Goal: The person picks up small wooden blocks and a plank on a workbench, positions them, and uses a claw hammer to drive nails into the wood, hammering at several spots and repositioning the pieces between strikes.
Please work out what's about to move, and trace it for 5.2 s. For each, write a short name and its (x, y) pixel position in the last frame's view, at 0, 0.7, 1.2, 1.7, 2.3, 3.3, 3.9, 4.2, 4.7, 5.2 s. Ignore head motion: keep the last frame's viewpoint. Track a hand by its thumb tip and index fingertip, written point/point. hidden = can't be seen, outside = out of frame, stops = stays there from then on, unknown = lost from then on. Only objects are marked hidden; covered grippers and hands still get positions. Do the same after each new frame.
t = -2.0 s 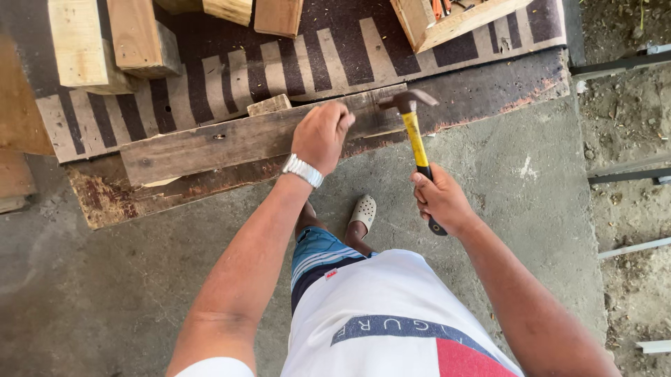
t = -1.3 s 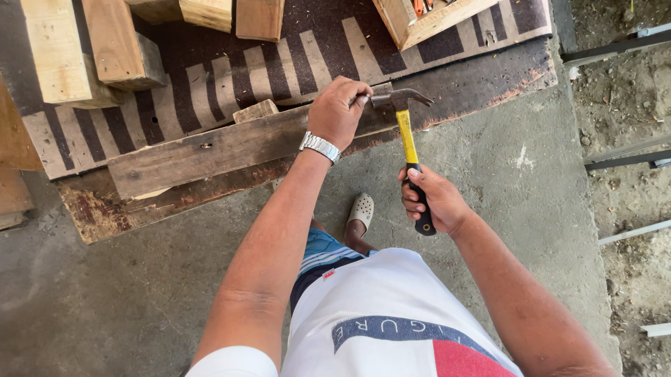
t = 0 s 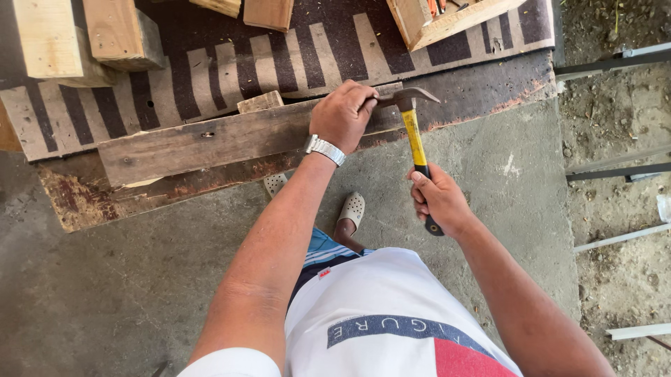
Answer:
claw hammer with yellow and black handle: (417, 150) (425, 145) (422, 132) (424, 138) (533, 121) (612, 192) (419, 140) (558, 153) (423, 139) (622, 211)
left hand: (374, 100)/(373, 97) (373, 100)/(371, 97) (302, 84)/(285, 68) (301, 84)/(287, 72) (297, 84)/(287, 74) (295, 88)/(284, 74) stops
right hand: (416, 172)/(410, 180) (423, 172)/(430, 173) (429, 163)/(435, 165) (427, 171)/(435, 172) (485, 172)/(479, 168) (543, 202)/(520, 180) (413, 168)/(422, 174) (494, 180)/(482, 175) (416, 169)/(426, 174) (503, 189)/(486, 185)

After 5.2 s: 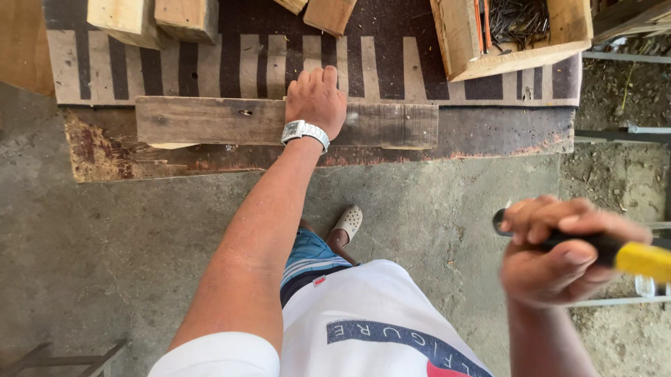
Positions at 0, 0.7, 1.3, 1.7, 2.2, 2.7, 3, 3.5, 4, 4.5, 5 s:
claw hammer with yellow and black handle: (640, 260) (438, 155) (429, 156) (427, 165) (498, 180) (470, 153) (472, 132) (467, 136) stops
long weathered grey-brown plank: (286, 123) (286, 123) (286, 123) (286, 123) (286, 123) (286, 123) (286, 123) (286, 123) (264, 119) (258, 135) (229, 141)
small pale wooden block: (171, 146) (171, 146) (171, 146) (171, 146) (171, 146) (171, 146) (171, 146) (171, 146) (168, 138) (162, 159) (160, 157)
left hand: (337, 92)/(330, 76) (336, 92)/(330, 76) (338, 91)/(333, 77) (336, 91)/(331, 78) (339, 91)/(332, 77) (341, 88)/(334, 71) (341, 91)/(339, 65) (202, 190)/(179, 165) (177, 146)/(138, 82) (179, 172)/(145, 120) (171, 173)/(146, 126)
right hand: (530, 220)/(513, 214) (438, 185)/(443, 191) (428, 180)/(436, 186) (433, 182)/(439, 185) (451, 178)/(454, 182) (452, 175)/(458, 170) (482, 152)/(496, 122) (325, 165)/(324, 126) (257, 153)/(239, 88) (238, 174)/(213, 106) (177, 175)/(138, 120)

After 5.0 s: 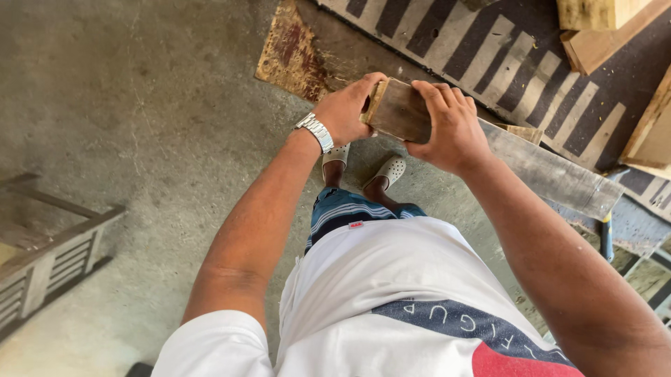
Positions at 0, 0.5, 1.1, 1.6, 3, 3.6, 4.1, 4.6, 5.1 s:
small pale wooden block: (374, 107) (380, 105) (378, 105) (378, 104) (388, 119) (382, 91) stops
left hand: (378, 130)/(388, 72) (375, 129)/(387, 69) (376, 130)/(389, 67) (379, 131)/(393, 63) (378, 142)/(386, 66) (395, 123)/(393, 45) (395, 127)/(394, 48) stops
right hand: (404, 144)/(412, 75) (401, 141)/(409, 74) (400, 140)/(410, 72) (401, 142)/(411, 73) (408, 135)/(420, 61) (402, 138)/(413, 63) stops

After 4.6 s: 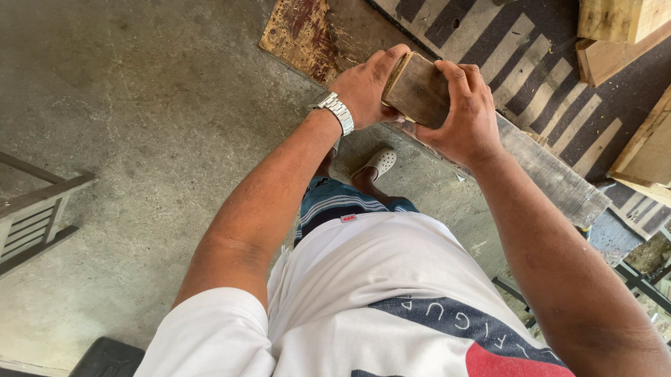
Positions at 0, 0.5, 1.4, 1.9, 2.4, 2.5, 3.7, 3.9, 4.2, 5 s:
claw hammer with yellow and black handle: (589, 226) (589, 226) (589, 226) (596, 228) hidden hidden (325, 241) (319, 228) (340, 196) (381, 171)
small pale wooden block: (394, 82) (392, 81) hidden hidden (384, 97) stops
bunch of dark nails: hidden hidden (358, 90) (318, 197) (343, 173) (347, 167) (369, 53) (431, 48) (442, 86) hidden
left hand: (408, 117)/(419, 34) (408, 118)/(418, 36) (370, 104)/(375, 58) (332, 178)/(337, 174) (351, 155)/(357, 152) (355, 148)/(359, 146) (380, 53)/(382, 62) (427, 70)/(430, 70) (435, 107)/(443, 108) (433, 115)/(441, 114)
right hand: (414, 126)/(436, 55) (413, 123)/(435, 53) (564, 166)/(628, 133) (588, 236)/(608, 229) (549, 265)/(552, 268) (543, 267)/(545, 271) (302, 243)/(302, 244) (292, 233)/(292, 235) (310, 193)/(311, 195) (353, 169)/(357, 179)

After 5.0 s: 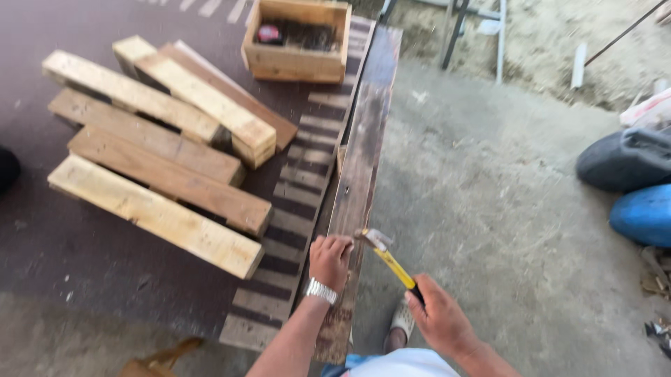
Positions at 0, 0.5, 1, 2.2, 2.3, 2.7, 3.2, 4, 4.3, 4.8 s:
claw hammer with yellow and black handle: (401, 272) (387, 275) (389, 274) (404, 281) (392, 281) (422, 297) (387, 324) (392, 311) (406, 317) (397, 292)
left hand: (351, 246)/(350, 243) (349, 246)/(349, 241) (346, 251)/(349, 245) (353, 248)/(351, 247) (352, 248)/(351, 246) (343, 249)/(329, 229) (360, 267)/(313, 242) (356, 267)/(311, 245) stops
right hand: (408, 297)/(413, 290) (397, 295)/(405, 290) (397, 278)/(403, 270) (402, 300)/(409, 298) (397, 301)/(406, 302) (422, 317)/(429, 318) (397, 343)/(396, 329) (397, 330)/(395, 320) (407, 338)/(404, 345) (385, 312)/(378, 317)

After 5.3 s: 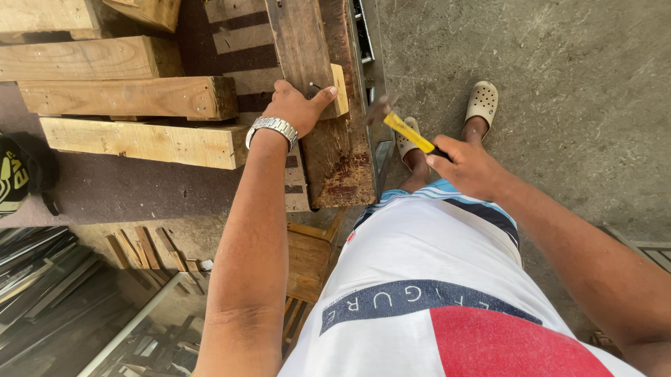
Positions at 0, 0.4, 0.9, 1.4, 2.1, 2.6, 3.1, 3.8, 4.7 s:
claw hammer with yellow and black handle: (416, 138) (390, 153) (385, 147) (385, 147) (408, 158) (396, 140) (393, 140) (380, 148) (380, 146)
right hand: (430, 160)/(435, 163) (417, 163)/(411, 147) (412, 161)/(406, 142) (410, 163)/(405, 143) (428, 171)/(430, 169) (411, 163)/(402, 169) (408, 163)/(400, 170) (403, 162)/(398, 146) (404, 158)/(399, 141)

